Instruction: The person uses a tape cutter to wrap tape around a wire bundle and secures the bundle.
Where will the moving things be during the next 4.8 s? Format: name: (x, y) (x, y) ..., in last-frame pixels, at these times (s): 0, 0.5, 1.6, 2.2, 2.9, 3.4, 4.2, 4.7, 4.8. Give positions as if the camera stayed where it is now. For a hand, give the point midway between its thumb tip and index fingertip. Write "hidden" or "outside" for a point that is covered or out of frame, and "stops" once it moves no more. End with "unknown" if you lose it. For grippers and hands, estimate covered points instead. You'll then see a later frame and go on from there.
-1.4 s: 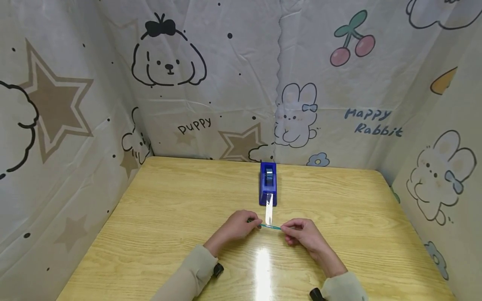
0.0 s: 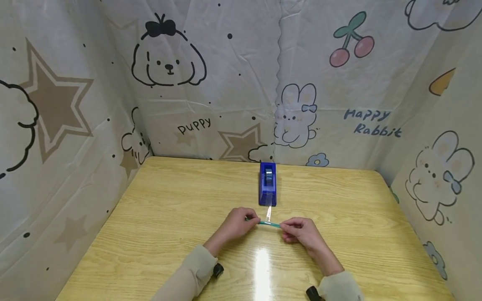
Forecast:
right hand: (279, 223) (279, 223) (278, 221) (278, 220) (278, 219) (279, 218) (279, 216) stops

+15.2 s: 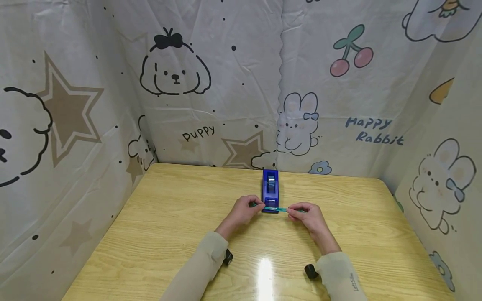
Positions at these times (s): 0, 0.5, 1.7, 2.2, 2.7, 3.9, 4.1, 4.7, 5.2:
right hand: (286, 207) (287, 207) (286, 206) (287, 201) (277, 199) (273, 202) stops

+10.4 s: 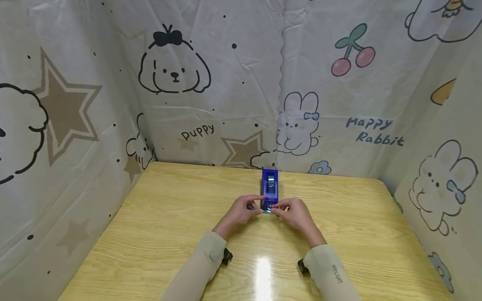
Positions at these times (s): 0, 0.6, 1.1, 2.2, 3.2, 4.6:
left hand: (264, 202) (263, 202) (259, 207) stops

